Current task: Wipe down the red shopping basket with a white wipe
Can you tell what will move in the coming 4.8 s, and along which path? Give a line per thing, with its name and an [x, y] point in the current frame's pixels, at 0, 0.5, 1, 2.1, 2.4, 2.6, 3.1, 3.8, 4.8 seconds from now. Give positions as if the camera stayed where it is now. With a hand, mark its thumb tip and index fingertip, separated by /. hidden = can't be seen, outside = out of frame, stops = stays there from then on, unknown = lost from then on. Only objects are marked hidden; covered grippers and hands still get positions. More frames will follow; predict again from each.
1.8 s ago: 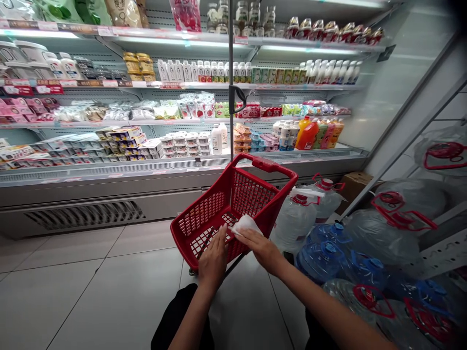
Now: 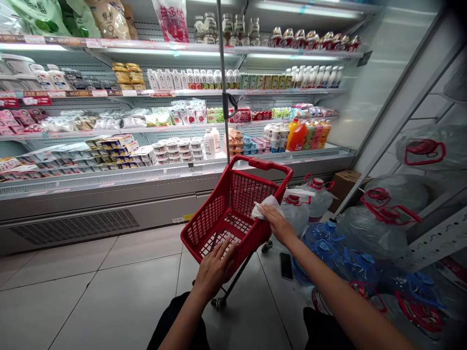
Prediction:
small red shopping cart: [233, 219] [236, 227] [238, 229] [243, 218] [241, 212] [241, 208] [241, 210] [238, 215] [229, 219]
white wipe: [266, 207] [256, 242] [266, 215] [281, 240] [279, 244] [265, 254] [281, 245] [291, 236] [286, 231]
left hand: [228, 259]/[237, 242] [246, 285]/[246, 254] [237, 293]/[232, 247] [247, 265]/[251, 238] [252, 256]/[255, 233] [253, 255]/[254, 233] [258, 253]/[257, 224] [237, 240]/[244, 217] [242, 248]/[245, 223]
right hand: [271, 220]/[256, 208] [268, 251]/[251, 244] [274, 223]/[259, 213] [290, 249]/[276, 231] [283, 266]/[272, 243] [262, 271]/[251, 250] [284, 269]/[273, 245] [293, 254]/[285, 233] [281, 244]/[275, 223]

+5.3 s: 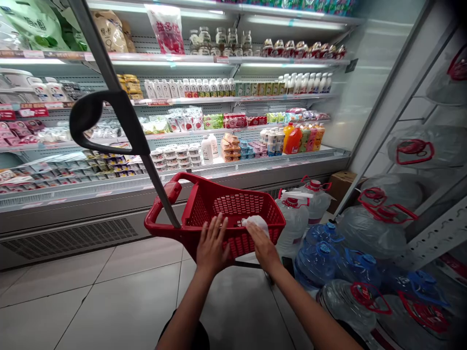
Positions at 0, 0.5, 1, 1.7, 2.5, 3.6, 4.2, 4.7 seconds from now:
white wipe: [255, 225] [232, 228] [239, 226] [244, 226] [233, 228] [262, 229] [269, 231] [275, 240]
left hand: [228, 240]/[228, 218] [219, 236]/[218, 213] [218, 243]/[223, 220] [225, 245]/[226, 224] [225, 243]/[223, 217] [223, 238]/[222, 215] [226, 245]/[231, 221] [228, 237]/[224, 216]
right hand: [258, 241]/[246, 224] [229, 235]/[225, 216] [245, 240]/[230, 227] [250, 240]/[236, 223] [232, 241]/[220, 224] [261, 245]/[248, 226] [269, 241]/[253, 224] [270, 246]/[255, 227]

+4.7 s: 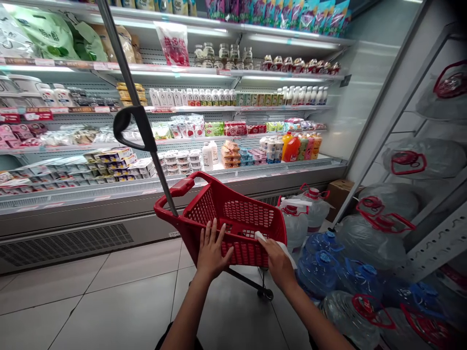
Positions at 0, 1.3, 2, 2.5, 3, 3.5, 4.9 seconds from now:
small red shopping cart: [228, 226] [238, 230] [233, 237] [229, 233] stops
white wipe: [276, 248] [284, 258] [265, 270] [254, 264] [251, 241] [237, 248] [262, 217]
left hand: [228, 245]/[225, 223] [250, 264]/[243, 241] [231, 257]/[218, 235] [236, 267]/[230, 243] [222, 271]/[227, 247] [227, 274]/[219, 247] [233, 274]/[245, 257]
right hand: [271, 254]/[256, 235] [287, 272]/[270, 261] [270, 288]/[252, 283] [258, 279]/[243, 274] [256, 250]/[244, 247] [249, 260]/[234, 256] [275, 229]/[258, 220]

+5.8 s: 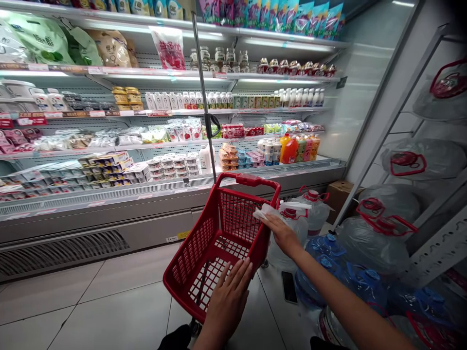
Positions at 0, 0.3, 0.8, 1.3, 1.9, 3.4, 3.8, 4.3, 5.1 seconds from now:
small red shopping cart: [223, 245] [222, 246] [222, 245] [225, 242] [227, 245] [225, 245] [224, 247] [218, 251] [230, 237]
white wipe: [268, 214] [258, 227] [248, 251] [255, 233] [254, 233] [245, 275] [234, 293] [242, 249] [265, 262]
left hand: [243, 286]/[254, 267] [238, 291]/[253, 270] [241, 287]/[248, 263] [236, 298]/[233, 263] [232, 304]/[230, 262] [230, 307]/[220, 259] [228, 313]/[217, 261] [228, 312]/[218, 268] [231, 283]/[230, 249]
right hand: [275, 230]/[258, 219] [272, 237]/[254, 230] [259, 267]/[242, 259] [265, 247]/[246, 237] [270, 245]/[250, 235] [257, 293]/[236, 284] [244, 316]/[227, 307] [260, 263]/[240, 254] [285, 289]/[260, 272]

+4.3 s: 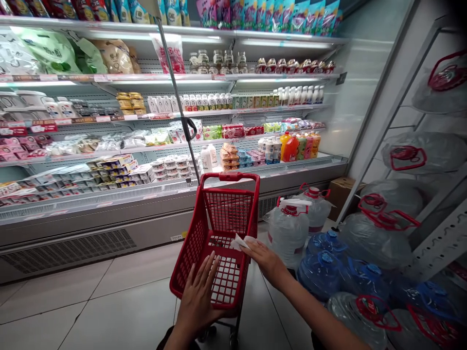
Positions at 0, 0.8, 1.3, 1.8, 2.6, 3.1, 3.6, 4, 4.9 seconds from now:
small red shopping cart: [219, 245] [230, 232] [234, 226] [234, 226] [234, 230] [236, 233] stops
white wipe: [242, 243] [264, 255] [256, 269] [276, 260] [283, 264] [268, 253] [291, 258] [249, 246] [256, 249]
left hand: [229, 302]/[219, 261] [232, 276]/[230, 244] [243, 273]/[240, 247] [250, 273]/[248, 243] [246, 264]/[244, 238] [240, 260]/[242, 236] [227, 253]/[231, 229] [224, 255]/[227, 232] [231, 258]/[233, 234]
right hand: [259, 256]/[239, 248] [283, 281]/[259, 264] [262, 292]/[241, 275] [283, 286]/[262, 260] [291, 288]/[274, 258] [266, 271]/[251, 250] [292, 278]/[277, 251] [242, 269]/[230, 242] [243, 268]/[239, 243]

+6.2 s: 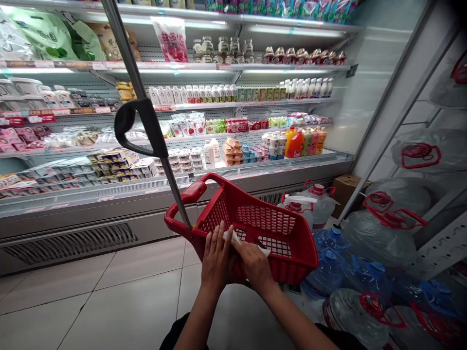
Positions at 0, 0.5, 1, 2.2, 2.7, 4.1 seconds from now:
small red shopping cart: [244, 233] [243, 230] [235, 231] [241, 241] [249, 242] [235, 232]
white wipe: [248, 246] [289, 258] [276, 271] [270, 287] [282, 281] [257, 242]
left hand: [232, 249]/[232, 227] [235, 239]/[224, 220] [241, 247]/[234, 229] [225, 250]/[224, 231] [229, 265]/[231, 245] [242, 269]/[240, 247]
right hand: [245, 255]/[232, 240] [299, 280]/[280, 256] [278, 288]/[258, 265] [270, 302]/[249, 291] [287, 300]/[268, 294] [269, 248]/[256, 246]

